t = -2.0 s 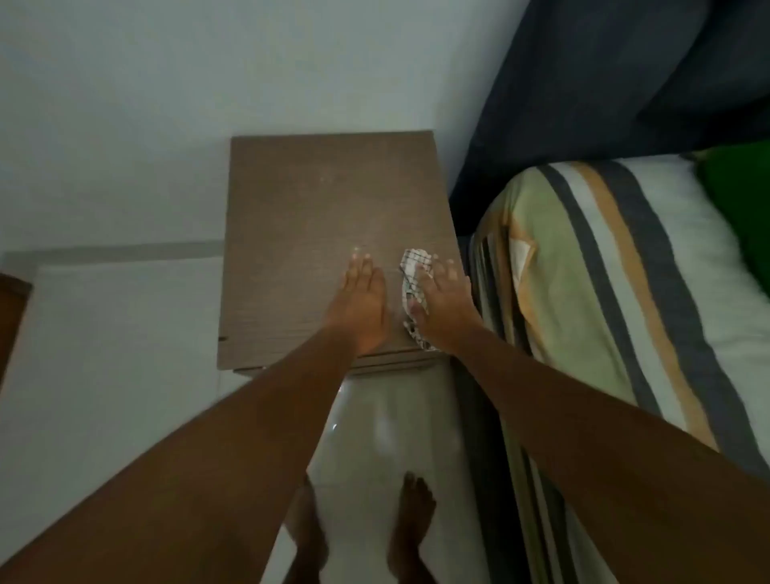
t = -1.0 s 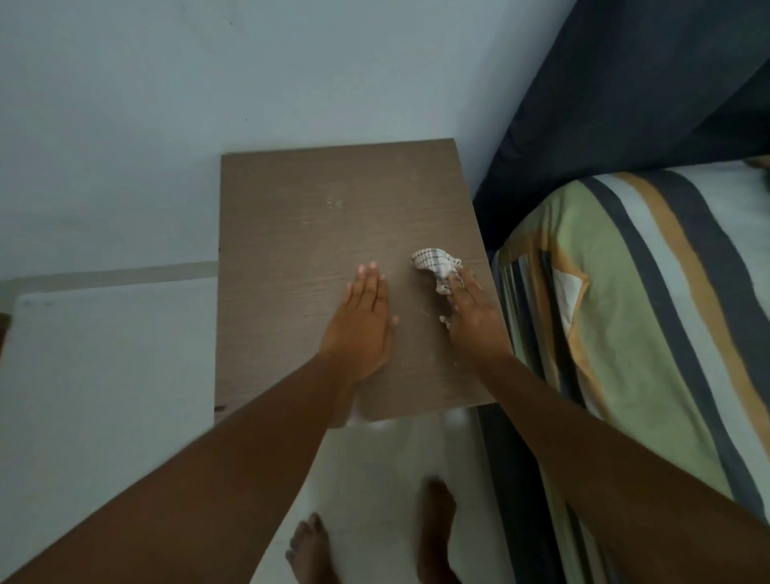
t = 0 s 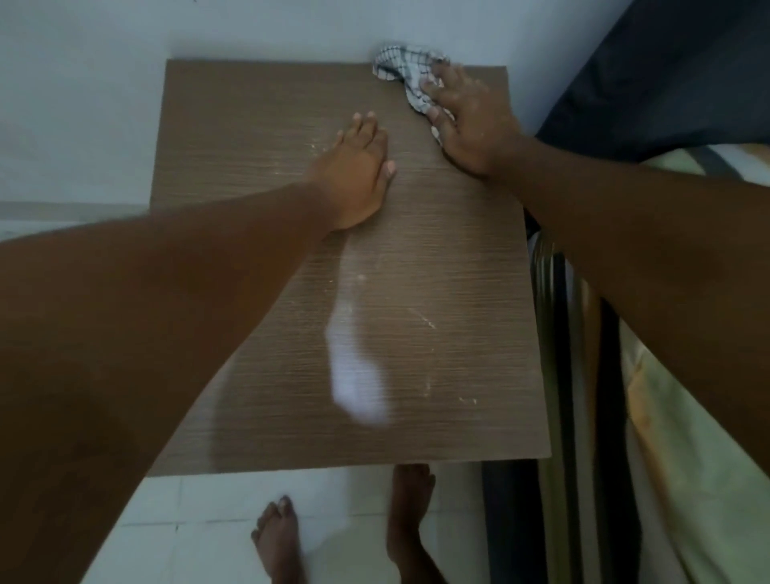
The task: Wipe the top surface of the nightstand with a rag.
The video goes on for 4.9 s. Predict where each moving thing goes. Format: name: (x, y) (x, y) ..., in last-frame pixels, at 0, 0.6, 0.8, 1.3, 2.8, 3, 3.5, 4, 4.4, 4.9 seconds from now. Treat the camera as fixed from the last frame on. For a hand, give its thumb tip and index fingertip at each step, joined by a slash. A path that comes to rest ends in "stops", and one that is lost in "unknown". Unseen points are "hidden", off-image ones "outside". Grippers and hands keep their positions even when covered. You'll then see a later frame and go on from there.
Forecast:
white checkered rag: (416, 75) (410, 199) (413, 255) (407, 370) (335, 77) (331, 89) (337, 192) (330, 346) (315, 467) (324, 285)
left hand: (388, 162)/(378, 125) (383, 219)/(381, 181) (382, 229)/(383, 185) (380, 246)/(380, 203) (311, 163)/(306, 124) (308, 165)/(305, 128) (300, 202)/(296, 165) (296, 243)/(291, 201) (297, 255)/(292, 211) (283, 201)/(275, 159)
right hand: (431, 113)/(425, 84) (431, 239)/(418, 211) (438, 292)/(418, 262) (443, 404)/(417, 370) (348, 101)/(347, 64) (349, 114)/(347, 81) (367, 225)/(352, 194) (373, 375)/(343, 337) (374, 488)/(332, 449) (365, 293)/(353, 256)

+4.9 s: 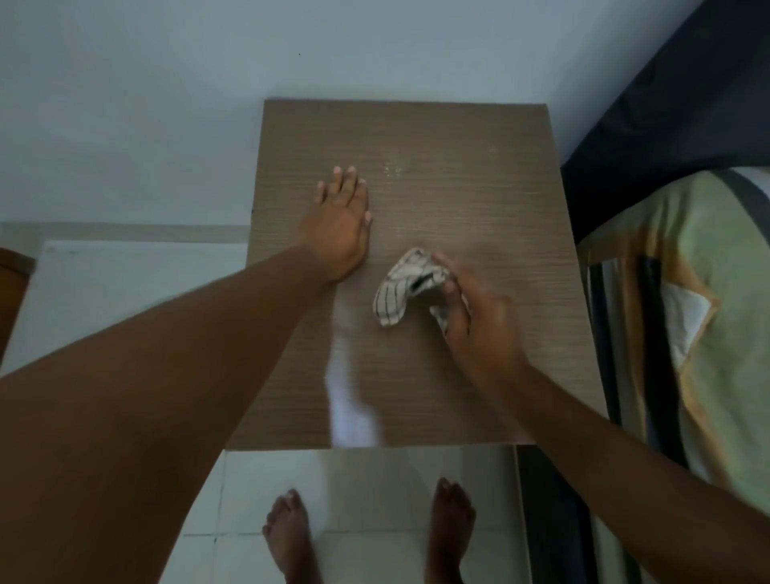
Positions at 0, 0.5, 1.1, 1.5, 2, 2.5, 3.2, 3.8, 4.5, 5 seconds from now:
white checkered rag: (411, 277) (377, 95) (357, 142) (354, 234) (348, 354) (344, 473) (327, 144) (300, 105) (277, 226) (266, 380)
left hand: (366, 211)/(357, 177) (349, 171)/(341, 137) (337, 183)/(331, 151) (328, 217)/(324, 173) (331, 225)/(326, 190) (327, 227)/(320, 194) (311, 178)/(308, 136) (285, 154)/(277, 127) (241, 212)/(255, 234) (257, 226)/(263, 225)
right hand: (448, 283)/(436, 252) (388, 109)/(391, 90) (377, 164)/(369, 141) (379, 257)/(363, 233) (385, 373)/(357, 344) (384, 477)/(347, 455) (357, 135)/(350, 125) (316, 125)/(312, 102) (303, 251)/(284, 226) (307, 401)/(271, 374)

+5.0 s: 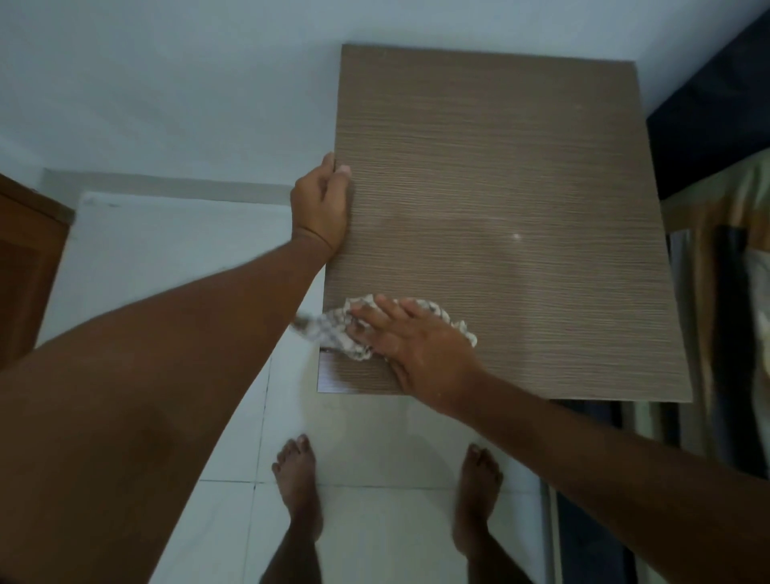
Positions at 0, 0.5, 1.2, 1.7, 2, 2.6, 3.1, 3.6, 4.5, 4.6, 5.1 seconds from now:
white checkered rag: (349, 329) (346, 361) (354, 53) (353, 87) (360, 169) (340, 358) (383, 391) (578, 116) (566, 130) (569, 151) (583, 296)
left hand: (343, 174)/(343, 175) (345, 158)/(334, 146) (344, 93)/(344, 91) (339, 94)/(355, 120) (342, 99)/(338, 144) (360, 172)/(354, 195) (388, 165)/(364, 148) (534, 126)/(505, 99) (558, 145)/(544, 131) (556, 155)/(544, 136) (566, 219)/(556, 185)
right hand: (388, 351)/(354, 322) (393, 352)/(363, 329) (367, 53)/(369, 40) (371, 110)/(361, 89) (379, 191)/(362, 171) (382, 381)/(345, 358) (421, 387)/(398, 366) (617, 119)/(606, 100) (587, 159)/(571, 138) (592, 180)/(575, 159) (608, 327)/(591, 297)

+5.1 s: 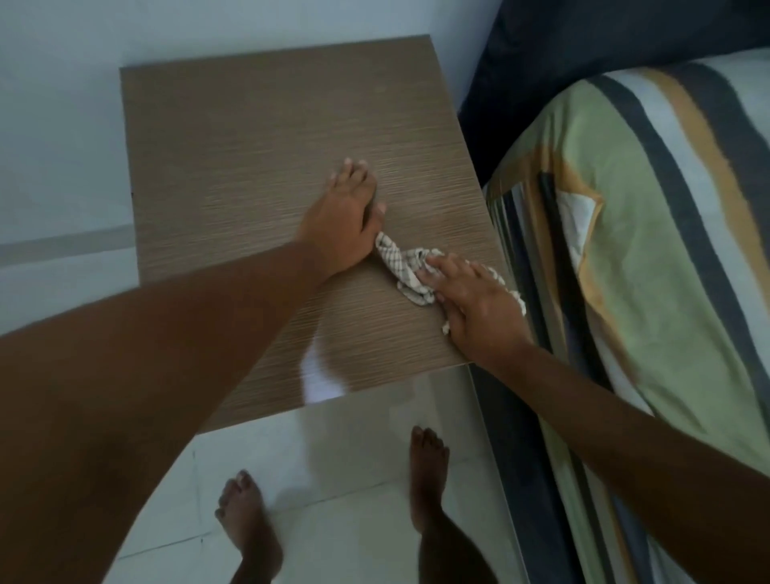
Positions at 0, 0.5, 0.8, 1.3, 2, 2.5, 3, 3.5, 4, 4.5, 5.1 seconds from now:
white checkered rag: (416, 272) (427, 341) (370, 199) (253, 50) (301, 181) (306, 328) (287, 407) (172, 95) (133, 71) (141, 155) (179, 344)
left hand: (378, 202)/(368, 170) (371, 219)/(362, 185) (299, 190)/(290, 159) (178, 121)/(162, 95) (244, 166)/(235, 140) (249, 201)/(242, 176) (230, 207)/(225, 179) (139, 125)/(124, 111) (128, 127)/(130, 121) (100, 169)/(141, 193) (106, 203)/(132, 254)
right hand: (446, 296)/(423, 271) (465, 357)/(446, 328) (409, 210)/(393, 187) (281, 46)/(273, 38) (334, 198)/(312, 181) (350, 333)/(319, 316) (332, 404)/(300, 381) (206, 92)/(191, 66) (163, 88)/(153, 65) (174, 169)/(155, 154) (216, 354)/(192, 344)

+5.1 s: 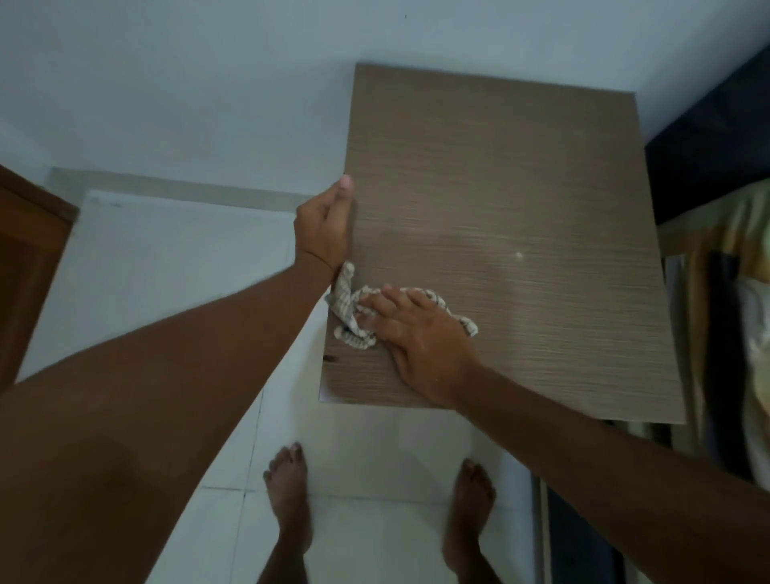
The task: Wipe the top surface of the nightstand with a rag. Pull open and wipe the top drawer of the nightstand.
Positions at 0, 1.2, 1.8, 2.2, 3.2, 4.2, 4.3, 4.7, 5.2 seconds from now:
white checkered rag: (355, 314) (411, 445) (424, 425) (410, 444) (454, 429) (477, 449) (396, 445) (388, 436) (514, 435)
brown wooden nightstand drawer: hidden (496, 450) (448, 444) (461, 499) (465, 499) (470, 486) (473, 484) (477, 475) (475, 467)
left hand: (347, 177)/(346, 226) (328, 407)/(326, 384) (353, 407)/(341, 383) (337, 442)/(328, 424) (333, 448)/(327, 429) (338, 444)/(329, 427) (335, 444)/(328, 425) (337, 444)/(328, 426) (340, 442)/(327, 418)
right hand: (387, 334)/(362, 317) (450, 460)/(435, 428) (460, 441)/(462, 422) (442, 460)/(444, 439) (494, 454)/(485, 433) (501, 481)/(484, 455) (423, 470)/(413, 448) (396, 444)/(395, 432) (542, 453)/(532, 438)

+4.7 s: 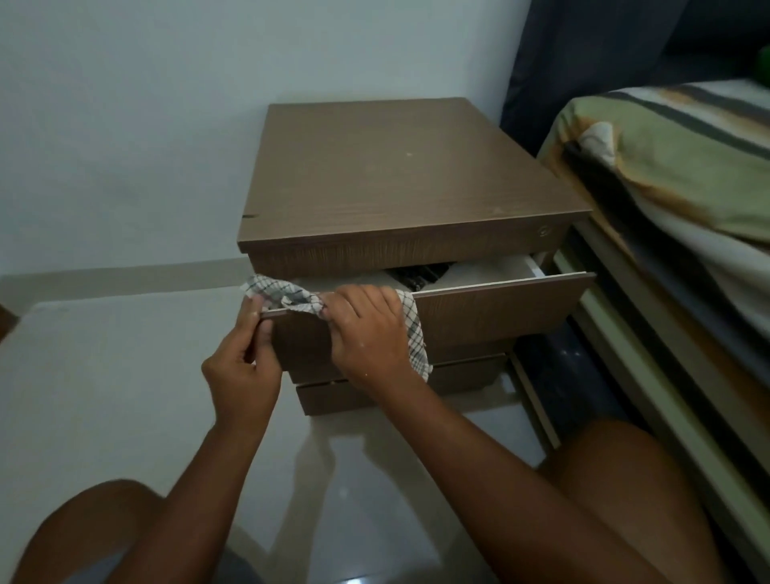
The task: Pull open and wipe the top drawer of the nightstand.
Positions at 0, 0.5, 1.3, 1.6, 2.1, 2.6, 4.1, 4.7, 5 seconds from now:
white checkered rag: (322, 303) (455, 279) (573, 170) (418, 196) (286, 281) (373, 285) (339, 287) (520, 252) (556, 272)
brown wooden nightstand drawer: (430, 321) (429, 325) (410, 310) (408, 298) stops
left hand: (267, 326)/(254, 299) (270, 323)/(253, 296) (265, 306)/(255, 293) (270, 288)/(257, 272) (256, 303)/(243, 281) (271, 306)/(248, 283) (274, 317)/(248, 286) (280, 315)/(254, 287) (262, 316)/(242, 289)
right hand: (333, 310)/(331, 301) (484, 277)/(476, 283) (597, 201)/(572, 191) (438, 232)/(441, 208) (301, 297)/(288, 269) (387, 300)/(382, 272) (355, 305)/(342, 278) (502, 290)/(527, 257) (543, 283)/(568, 262)

